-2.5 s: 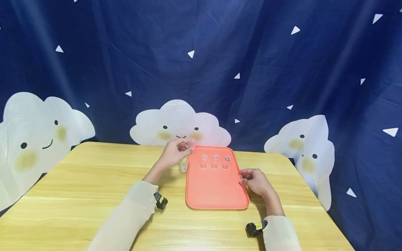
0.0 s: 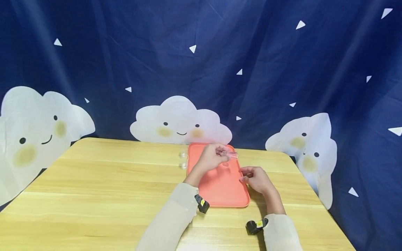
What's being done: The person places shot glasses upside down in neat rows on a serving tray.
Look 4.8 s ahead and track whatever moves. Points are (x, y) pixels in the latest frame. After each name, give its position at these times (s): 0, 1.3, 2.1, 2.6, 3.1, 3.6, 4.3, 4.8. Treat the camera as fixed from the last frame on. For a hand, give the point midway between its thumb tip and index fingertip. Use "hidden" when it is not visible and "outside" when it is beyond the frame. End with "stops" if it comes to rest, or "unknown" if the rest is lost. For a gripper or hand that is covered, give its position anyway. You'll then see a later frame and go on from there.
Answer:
clear shot glass: (230, 154) (229, 169) stops
left hand: (228, 155) (232, 166) (231, 164) (220, 149) (200, 142) (188, 143) (182, 145) (182, 147)

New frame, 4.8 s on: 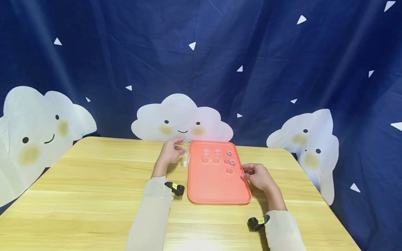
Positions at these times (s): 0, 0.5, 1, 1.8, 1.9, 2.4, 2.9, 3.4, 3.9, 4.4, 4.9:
clear shot glass: (184, 149) (184, 149) (184, 149) (178, 141) (178, 140) (183, 133) (198, 135) (206, 139) (208, 142) (205, 142) (212, 147)
left hand: (183, 145) (183, 147) (183, 149) (178, 141) (177, 138) (185, 134) (200, 136) (208, 140) (209, 142) (210, 146) (216, 150)

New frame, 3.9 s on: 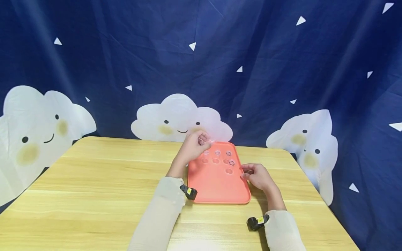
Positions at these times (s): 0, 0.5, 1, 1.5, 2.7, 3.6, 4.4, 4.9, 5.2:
clear shot glass: (207, 142) (205, 142) (212, 147) (217, 156) (218, 166) stops
left hand: (209, 142) (210, 146) (216, 150) (218, 161) (219, 165) (197, 146) (186, 152) (186, 158) (186, 162)

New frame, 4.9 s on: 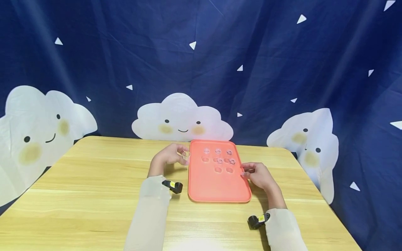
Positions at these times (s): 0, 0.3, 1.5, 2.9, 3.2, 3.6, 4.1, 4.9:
clear shot glass: (185, 158) (185, 158) (185, 157) (191, 144) (195, 147) (197, 149) (197, 152) (205, 161)
left hand: (187, 158) (186, 161) (185, 161) (191, 148) (194, 151) (196, 152) (197, 154) (205, 161)

